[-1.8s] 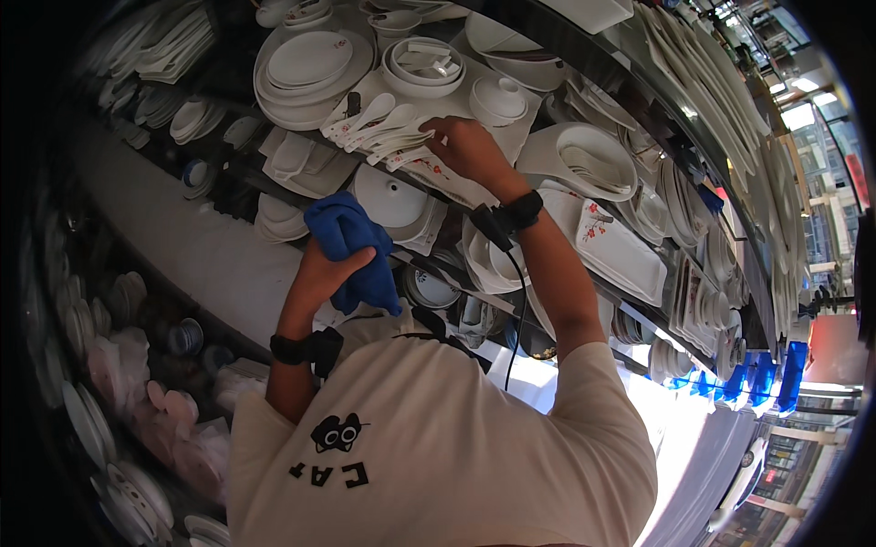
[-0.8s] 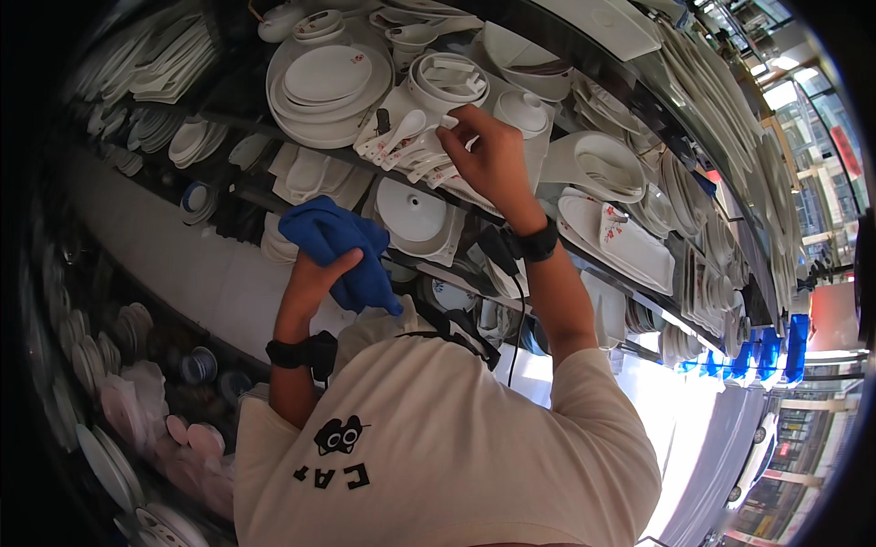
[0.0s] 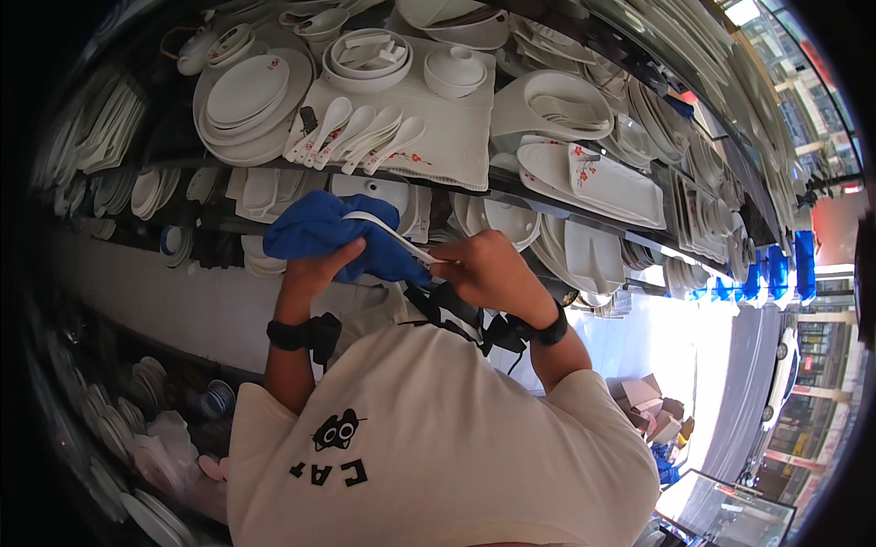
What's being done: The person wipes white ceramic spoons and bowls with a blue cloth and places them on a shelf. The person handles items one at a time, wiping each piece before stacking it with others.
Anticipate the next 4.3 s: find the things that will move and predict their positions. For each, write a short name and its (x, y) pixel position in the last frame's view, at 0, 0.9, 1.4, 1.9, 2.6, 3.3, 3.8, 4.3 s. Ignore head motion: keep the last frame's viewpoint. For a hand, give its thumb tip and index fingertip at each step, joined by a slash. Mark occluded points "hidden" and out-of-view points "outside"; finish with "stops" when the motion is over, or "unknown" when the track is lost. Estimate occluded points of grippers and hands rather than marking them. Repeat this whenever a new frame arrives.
blue cloth: (339, 238) (365, 211) (366, 223) (345, 246) (340, 244) (337, 247) (333, 261) (333, 259)
white ceramic spoon: (389, 234) (370, 168) (447, 186) (577, 97) (565, 99) hidden hidden hidden
left hand: (359, 243)/(344, 211) (384, 209)/(375, 184) (382, 237)/(366, 200) (357, 263)/(340, 223) (353, 261)/(338, 221) (350, 258)/(332, 218) (346, 272)/(327, 230) (345, 270)/(329, 229)
right hand: (442, 270)/(443, 268) (416, 260)/(410, 258) (509, 218)/(497, 200) (610, 107)/(605, 102) (600, 104)/(599, 104) (495, 110)/(493, 97) (380, 178)/(374, 159) (408, 144)/(420, 132)

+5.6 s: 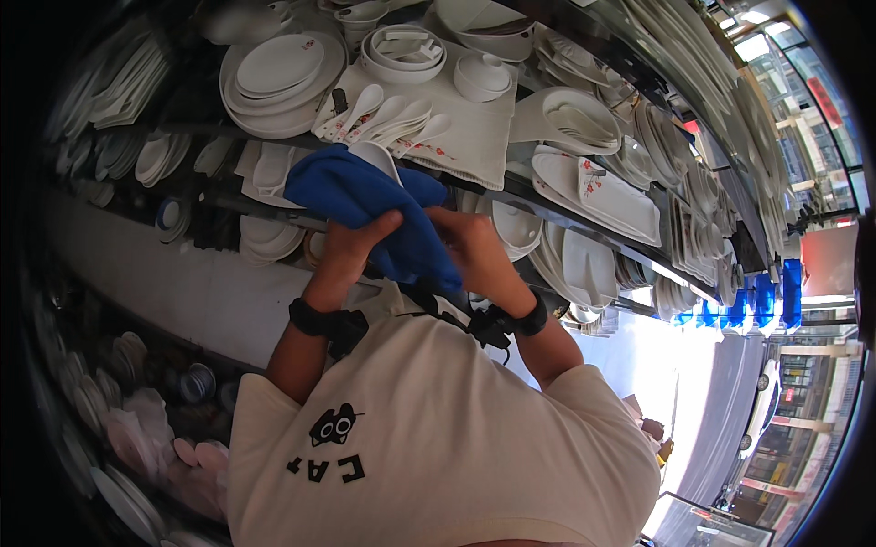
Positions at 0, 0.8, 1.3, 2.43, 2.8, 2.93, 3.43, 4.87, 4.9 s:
blue cloth: (372, 212) (387, 212) (384, 187) (372, 191) (357, 194) (358, 197) (335, 209) (317, 214) (316, 215)
white ceramic spoon: (378, 161) (434, 206) (390, 133) (598, 118) (584, 116) (584, 119) hidden hidden hidden
left hand: (394, 217)/(388, 191) (388, 213)/(382, 176) (401, 171)/(389, 152) (377, 194)/(361, 159) (362, 200)/(344, 165) (362, 203)/(344, 169) (344, 209)/(329, 184) (291, 203)/(306, 188) (289, 201)/(305, 184)
right hand: (427, 244)/(420, 227) (470, 222)/(470, 220) (438, 223)/(427, 202) (623, 125)/(625, 128) (610, 126)/(611, 127) (612, 131)/(612, 128) (563, 113)/(557, 106) (419, 157)/(404, 144) (413, 167)/(398, 155)

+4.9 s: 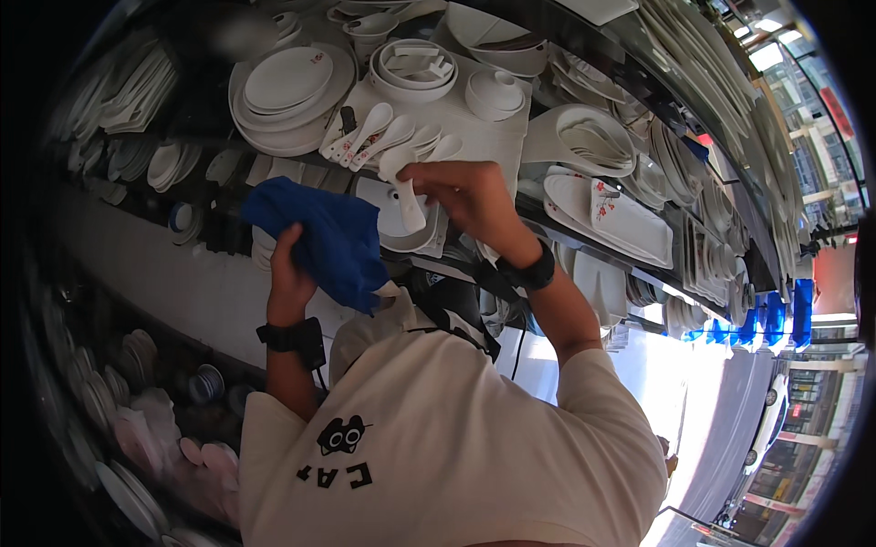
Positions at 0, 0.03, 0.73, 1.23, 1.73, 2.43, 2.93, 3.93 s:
blue cloth: (323, 238) (322, 239) (339, 227) (341, 204) (389, 198) (374, 177) (358, 222) (348, 238)
white ceramic spoon: (402, 183) (396, 192) (395, 298) (419, 248) (394, 148) (528, 181) (611, 140) hidden
left hand: (296, 229)/(312, 211) (294, 226)/(310, 207) (348, 225)/(350, 203) (350, 192)/(339, 174) (403, 193)/(387, 167) (389, 178)/(367, 144) (367, 229)/(357, 202) (357, 244)/(341, 208)
right hand: (423, 186)/(407, 173) (416, 197)/(401, 185) (411, 257)/(390, 249) (429, 261)/(425, 252) (439, 250)/(440, 234) (568, 228)/(562, 222) (642, 152)/(641, 154) (564, 138)/(559, 130)

